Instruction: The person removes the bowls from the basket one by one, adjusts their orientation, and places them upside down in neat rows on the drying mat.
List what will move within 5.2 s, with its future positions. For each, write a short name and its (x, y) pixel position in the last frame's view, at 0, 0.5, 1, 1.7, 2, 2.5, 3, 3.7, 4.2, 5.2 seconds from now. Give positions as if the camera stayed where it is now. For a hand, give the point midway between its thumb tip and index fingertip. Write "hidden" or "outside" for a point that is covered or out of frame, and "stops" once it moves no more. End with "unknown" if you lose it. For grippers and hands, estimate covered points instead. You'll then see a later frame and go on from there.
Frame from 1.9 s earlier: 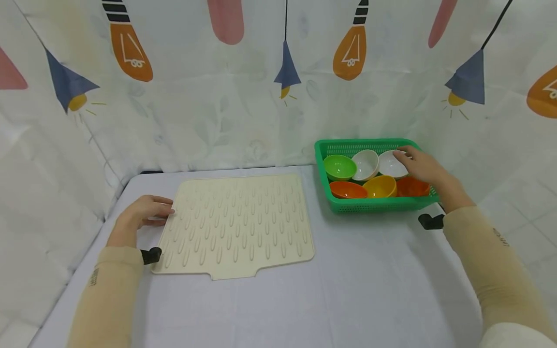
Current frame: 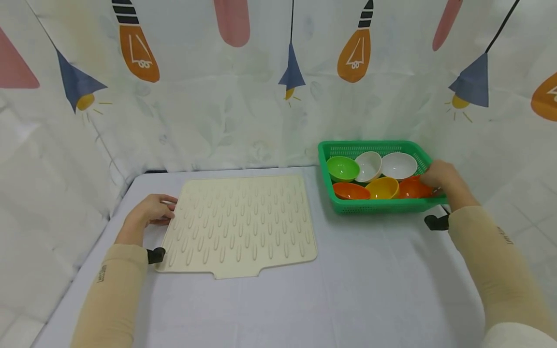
orange bowl: (416, 189) (419, 173) (382, 159) (325, 176) (312, 185) (295, 190) (284, 200) (280, 204) stops
left hand: (162, 210) (162, 211) (162, 211) (166, 211) (168, 205) (200, 192) (239, 193) (255, 198) (257, 199) (266, 220)
right hand: (421, 182) (428, 161) (393, 149) (334, 170) (321, 176) (303, 183) (293, 193) (288, 198) (288, 191) (284, 194)

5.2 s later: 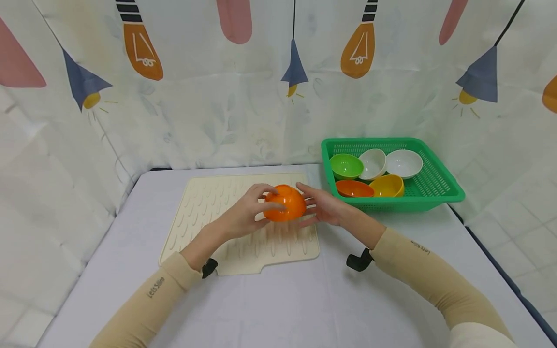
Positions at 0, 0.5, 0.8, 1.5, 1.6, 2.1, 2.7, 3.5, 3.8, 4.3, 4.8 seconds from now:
orange bowl: (285, 203) (287, 210) (286, 210) (285, 207) (285, 207) (280, 202) (267, 203) (234, 200) (222, 194) (215, 191) (217, 191)
left hand: (268, 217) (273, 223) (274, 221) (278, 213) (277, 212) (272, 208) (257, 207) (220, 202) (208, 197) (201, 195) (202, 192)
right hand: (287, 192) (284, 198) (284, 198) (285, 195) (285, 194) (282, 200) (263, 206) (226, 200) (214, 194) (210, 190) (224, 196)

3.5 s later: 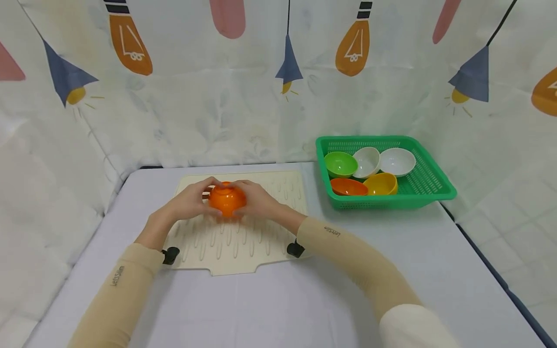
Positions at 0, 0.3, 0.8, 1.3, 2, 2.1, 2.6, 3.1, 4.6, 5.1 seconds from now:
orange bowl: (227, 199) (215, 193) (208, 190) stops
left hand: (213, 202) (200, 196) (193, 194) (194, 191) (195, 185) (192, 185) (167, 192) (159, 207) (157, 212) (158, 214)
right hand: (219, 200) (207, 193) (202, 189) (217, 196) (268, 190) (278, 185) (328, 158) (368, 149) (400, 158) (399, 161)

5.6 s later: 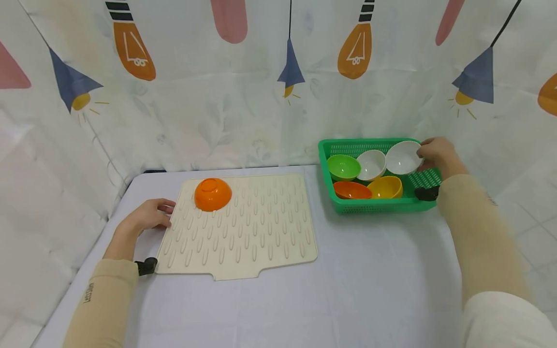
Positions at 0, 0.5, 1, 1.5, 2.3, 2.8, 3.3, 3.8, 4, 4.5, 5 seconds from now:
white bowl: (405, 158) (399, 144) (360, 146) (320, 163) (282, 196) (279, 203) (280, 206) stops
left hand: (161, 217) (160, 217) (161, 216) (161, 216) (164, 213) (164, 198) (203, 192) (250, 205) (252, 206) (249, 203) (250, 200)
right hand: (415, 151) (412, 137) (370, 140) (330, 157) (290, 190) (286, 196) (287, 198) (286, 203) (286, 204) (285, 203) (286, 196)

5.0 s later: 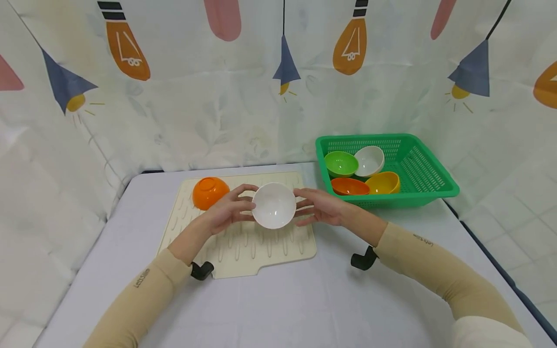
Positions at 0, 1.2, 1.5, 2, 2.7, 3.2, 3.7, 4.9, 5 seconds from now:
white bowl: (274, 206) (282, 212) (282, 213) (282, 213) (277, 210) (263, 202) (252, 195) (241, 192) (241, 192)
left hand: (247, 199) (265, 227) (268, 229) (270, 217) (266, 215) (252, 205) (240, 196) (228, 193) (228, 193)
right hand: (283, 194) (280, 197) (281, 201) (279, 200) (279, 200) (262, 202) (249, 194) (236, 189) (236, 189)

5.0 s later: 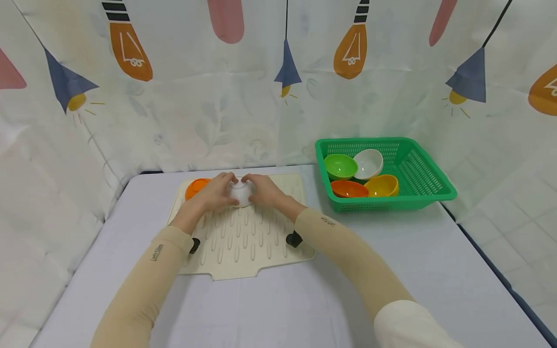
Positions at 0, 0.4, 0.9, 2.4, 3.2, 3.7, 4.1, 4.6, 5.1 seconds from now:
yellow bowl: (381, 187) (381, 187) (381, 187) (381, 187) (381, 187) (381, 187) (382, 187) (389, 185) (393, 182)
left hand: (228, 194) (227, 191) (217, 182) (159, 210) (158, 218) stops
right hand: (236, 190) (236, 189) (245, 194) (332, 165) (369, 155) (383, 172) (386, 178) (395, 175) (400, 173)

